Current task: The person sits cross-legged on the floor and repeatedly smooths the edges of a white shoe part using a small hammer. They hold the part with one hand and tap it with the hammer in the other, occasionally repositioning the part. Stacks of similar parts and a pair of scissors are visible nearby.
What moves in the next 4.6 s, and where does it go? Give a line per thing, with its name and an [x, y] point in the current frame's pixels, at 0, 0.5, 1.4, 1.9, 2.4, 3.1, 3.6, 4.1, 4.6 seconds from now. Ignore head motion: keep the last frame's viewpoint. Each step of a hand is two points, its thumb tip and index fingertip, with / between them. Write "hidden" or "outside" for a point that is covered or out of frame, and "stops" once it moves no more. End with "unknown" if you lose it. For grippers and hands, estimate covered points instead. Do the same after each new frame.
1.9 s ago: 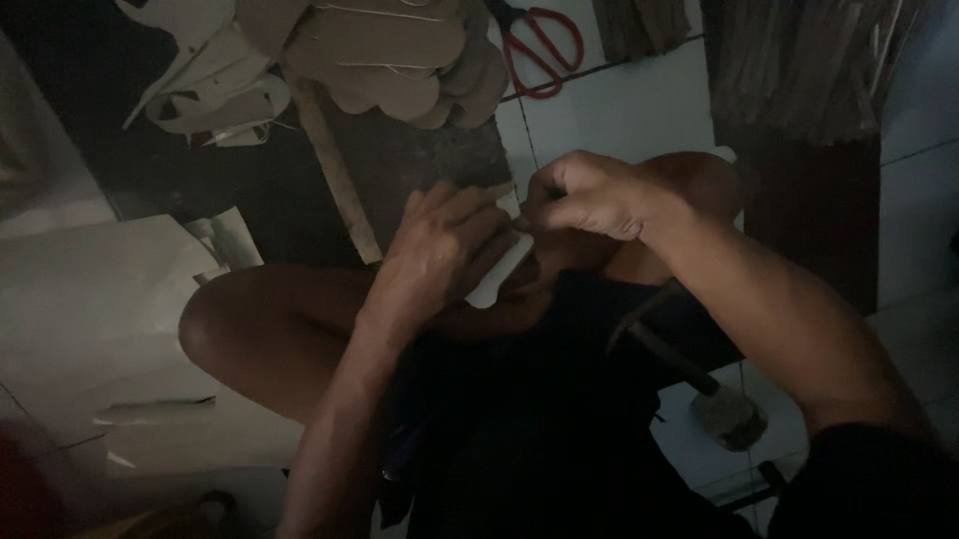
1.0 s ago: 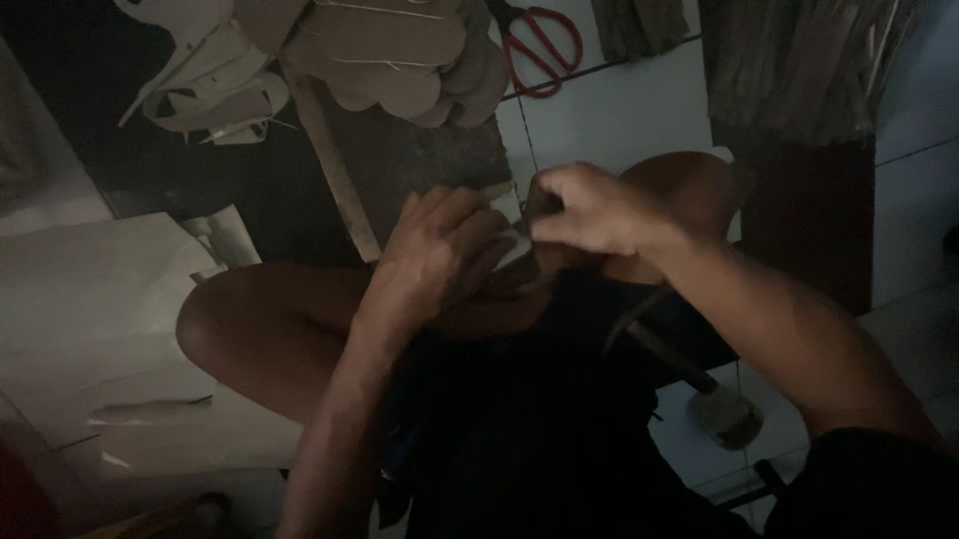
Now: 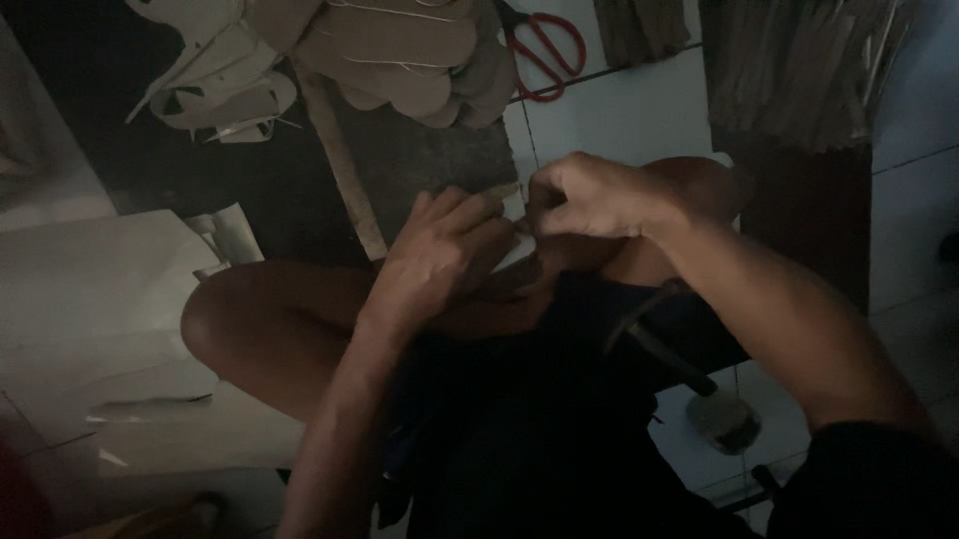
small hammer: [661, 352] [661, 352] [662, 344] [579, 263] [561, 262] [564, 232] [572, 249] [580, 254] [656, 364]
left hand: [487, 247]/[510, 228] [490, 254]/[505, 238] [492, 261]/[499, 233] [494, 257]/[493, 234] [488, 250]/[481, 240] [492, 258]/[490, 233] [495, 251]/[487, 241] [499, 250]/[490, 234] [519, 244]/[511, 230]
right hand: [536, 231]/[539, 222] [523, 231]/[542, 221] [645, 348]/[656, 318] [556, 264]/[562, 218] [552, 271]/[558, 231] [558, 257]/[571, 227] [562, 269]/[576, 227] [567, 277]/[576, 241] [615, 380]/[609, 343]

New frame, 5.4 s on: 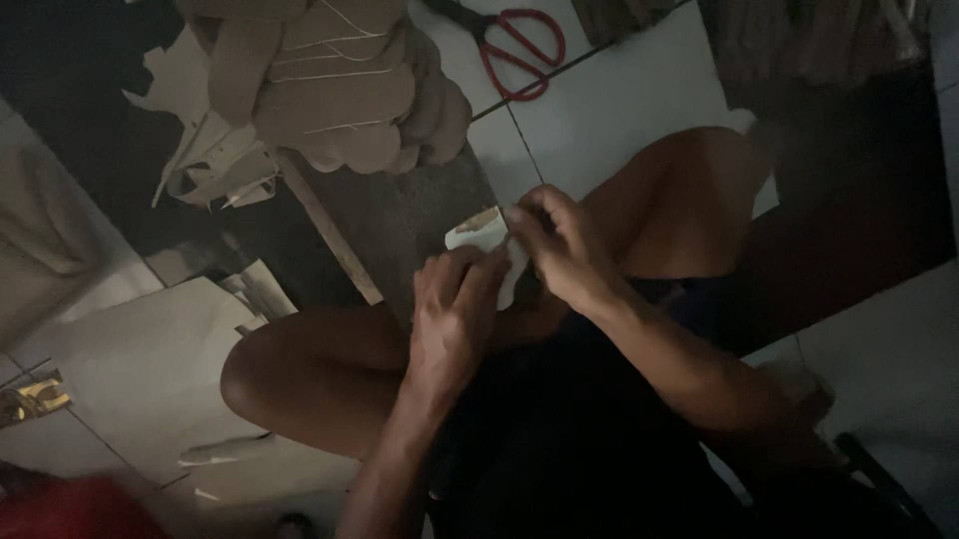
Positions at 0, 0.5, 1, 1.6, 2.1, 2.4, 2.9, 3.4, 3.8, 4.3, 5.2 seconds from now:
white shoe part: [512, 269] [519, 260] [527, 239] [504, 269] [512, 269] [506, 269] [509, 272] [512, 275] [517, 271] [519, 275] [517, 283]
left hand: [489, 278]/[503, 258] [493, 278]/[510, 255] [507, 271]/[516, 242] [479, 274]/[473, 254] [483, 270]/[476, 253] [482, 268]/[472, 252] [483, 264]/[472, 252] [481, 265]/[472, 250] [481, 264]/[473, 251] [481, 265]/[470, 255] [477, 268]/[467, 256]
right hand: [510, 213]/[512, 226] [518, 201]/[518, 213] [536, 188]/[528, 194] [509, 251]/[517, 245] [504, 248]/[511, 245] [519, 251]/[523, 243] [513, 252]/[518, 245] [517, 250]/[517, 244] [506, 248]/[512, 245] [501, 245]/[506, 243] [514, 252]/[514, 241]

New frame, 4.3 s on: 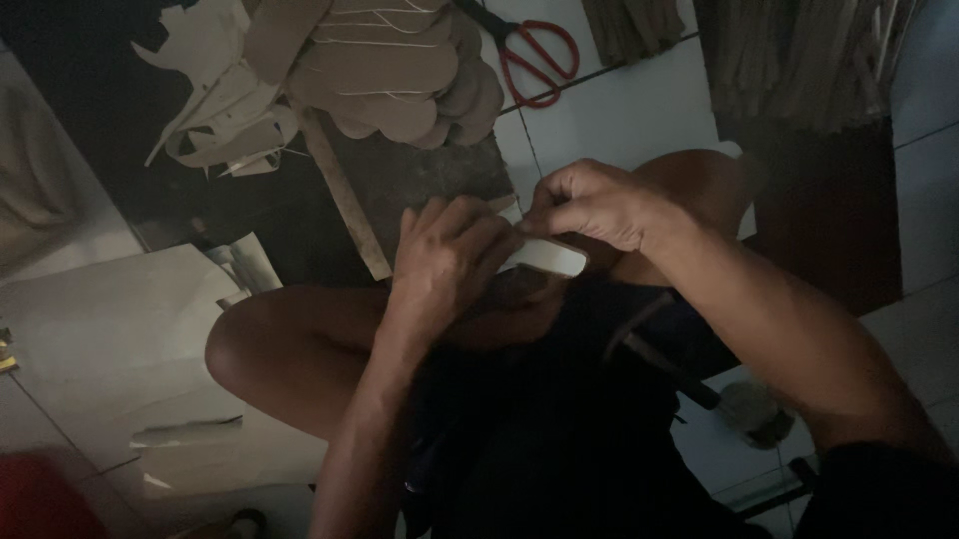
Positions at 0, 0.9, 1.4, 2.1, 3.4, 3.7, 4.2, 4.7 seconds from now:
white shoe part: [544, 256] [541, 264] [537, 265] [531, 266] [520, 271] stops

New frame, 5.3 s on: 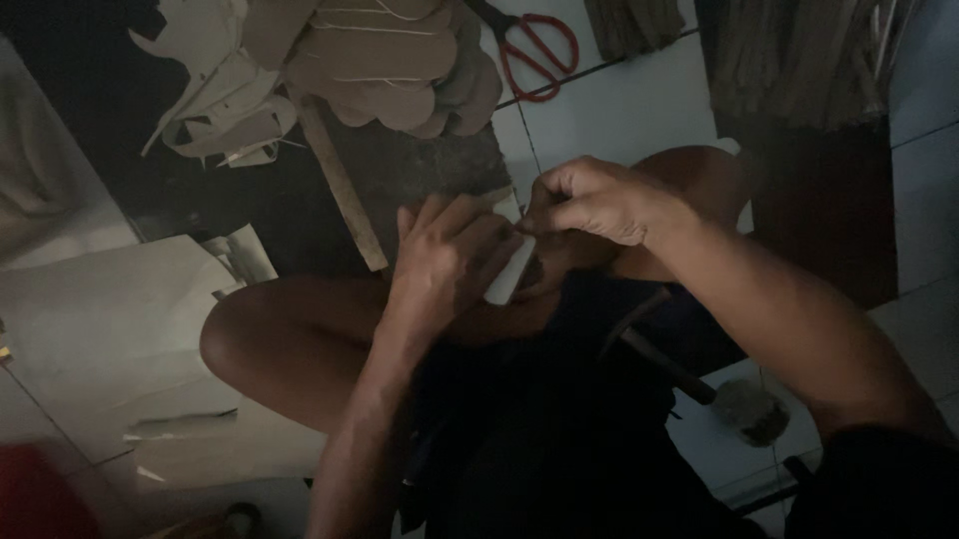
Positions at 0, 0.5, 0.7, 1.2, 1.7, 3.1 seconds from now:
white shoe part: [511, 266] [511, 266] [509, 266] [515, 258] [518, 257] [519, 249]
left hand: [512, 242]/[503, 229] [509, 246]/[502, 228] [509, 245]/[502, 230] [507, 245]/[502, 230] [507, 252]/[503, 236] [496, 263]/[504, 247]

